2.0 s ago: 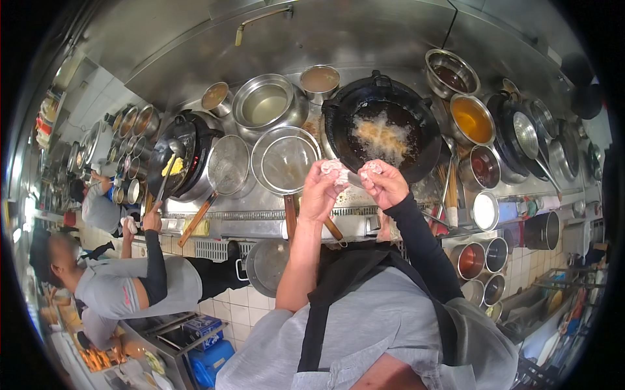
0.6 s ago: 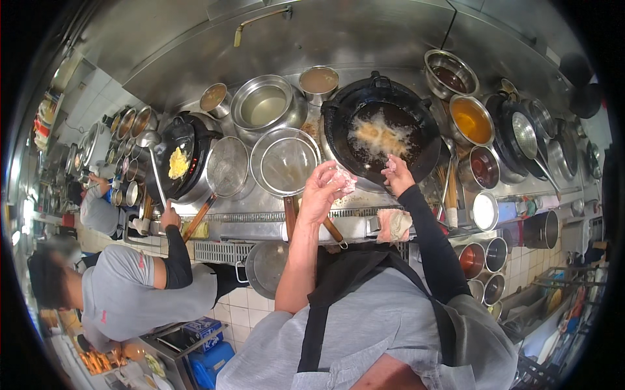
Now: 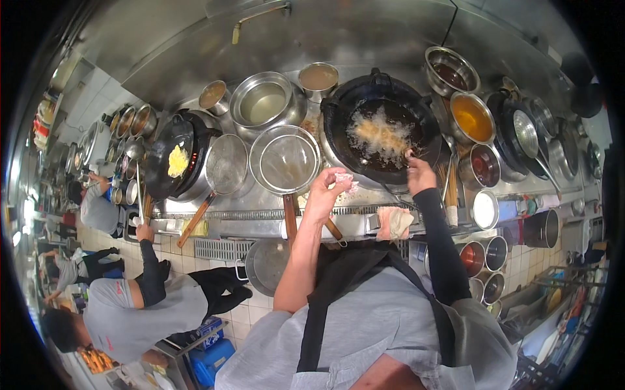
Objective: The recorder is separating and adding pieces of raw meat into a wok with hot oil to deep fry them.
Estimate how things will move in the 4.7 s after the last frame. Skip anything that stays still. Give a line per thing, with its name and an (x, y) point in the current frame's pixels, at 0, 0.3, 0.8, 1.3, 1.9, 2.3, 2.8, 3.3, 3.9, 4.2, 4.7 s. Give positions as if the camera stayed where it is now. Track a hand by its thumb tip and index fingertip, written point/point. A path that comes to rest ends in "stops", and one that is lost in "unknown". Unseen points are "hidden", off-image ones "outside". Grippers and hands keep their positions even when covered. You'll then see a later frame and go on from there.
raw meat piece: (346, 179) (356, 181) (366, 184) (365, 184) (365, 184) (369, 179) (368, 180) (368, 184) (368, 182) (371, 184) (389, 178)
raw meat piece: (341, 179) (348, 181) (355, 182) (352, 182) (354, 185) (354, 182) (355, 183) (354, 183) (358, 182) (345, 182) (340, 186)
left hand: (347, 184)/(344, 173) (357, 183)/(352, 176) (353, 184)/(350, 176) (351, 182)/(351, 172) (363, 188)/(360, 182) (360, 185)/(356, 175) (361, 187)/(361, 183) (356, 184)/(359, 181) (364, 183)/(361, 185) (346, 180)/(346, 179) (336, 178)/(339, 174)
right hand: (406, 174)/(404, 162) (362, 190)/(360, 175) (373, 186)/(369, 182) (376, 181)/(370, 175) (368, 185)/(367, 183) (369, 179)/(370, 177) (370, 180)/(368, 180) (370, 182)/(367, 179) (370, 184)/(370, 180) (372, 185)/(371, 184) (391, 181)/(389, 180)

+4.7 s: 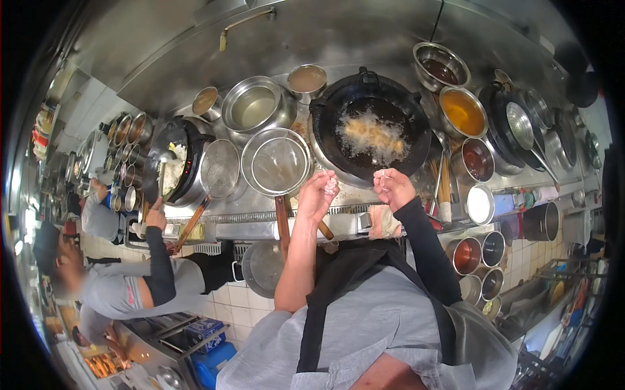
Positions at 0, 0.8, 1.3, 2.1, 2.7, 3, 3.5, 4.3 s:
raw meat piece: (380, 175) (398, 166) hidden hidden hidden hidden hidden hidden
raw meat piece: (331, 184) (358, 187) (359, 197) (344, 209) (372, 148) (385, 116) hidden hidden
swivel faucet spout: (246, 19) (246, 19) (246, 19) (246, 19) (246, 19) (246, 19) (261, 30) (258, 33)
left hand: (327, 177)/(329, 172) (353, 186)/(353, 180) (362, 198)/(359, 194) (329, 194)/(348, 194) (324, 158)/(318, 154) (243, 80)/(235, 77) (254, 54)/(254, 44) (257, 73)/(263, 73)
right hand: (382, 179)/(380, 178) (398, 172)/(394, 159) (417, 150)/(413, 143) (345, 204)/(340, 199) (373, 151)/(368, 145) (391, 114)/(386, 110) (287, 70)/(284, 68) (256, 68)/(261, 75)

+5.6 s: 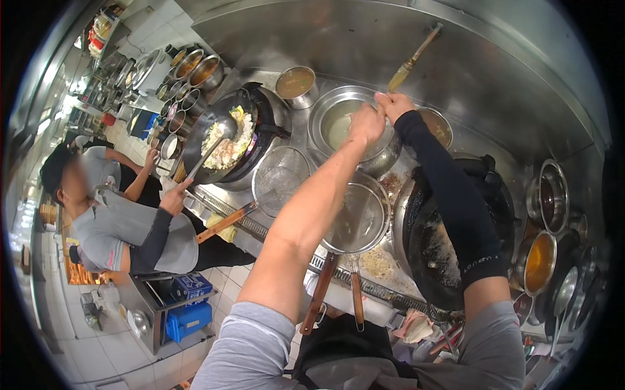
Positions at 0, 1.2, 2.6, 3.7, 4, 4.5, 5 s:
left hand: (385, 105)/(368, 108) (381, 143)/(391, 112) (396, 116)/(394, 116) (382, 100)/(388, 102) (377, 94)/(383, 92) (381, 98)/(385, 101) (343, 115)/(343, 115)
right hand: (378, 95)/(383, 106) (384, 95)/(384, 101) (387, 101)/(383, 106) (391, 97)/(389, 95) (387, 102)/(386, 98) (411, 66)/(409, 65) (415, 55)/(420, 56)

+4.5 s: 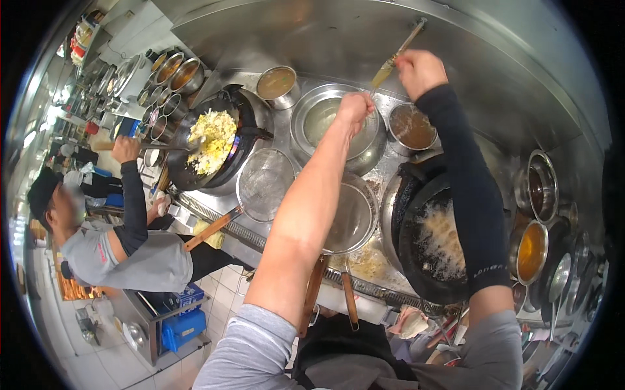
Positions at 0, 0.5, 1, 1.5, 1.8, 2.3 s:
swivel faucet spout: (400, 52) (403, 50) (391, 18) stops
left hand: (367, 96)/(370, 99) (328, 114)/(328, 114) (327, 148)/(336, 148) (369, 267)/(381, 254) (370, 297)/(379, 284) (379, 315)/(385, 315)
right hand: (397, 63)/(395, 61) (400, 52)/(406, 53) (329, 151)/(328, 136) (381, 248)/(381, 234) (391, 251)/(365, 252) (379, 324)/(381, 318)

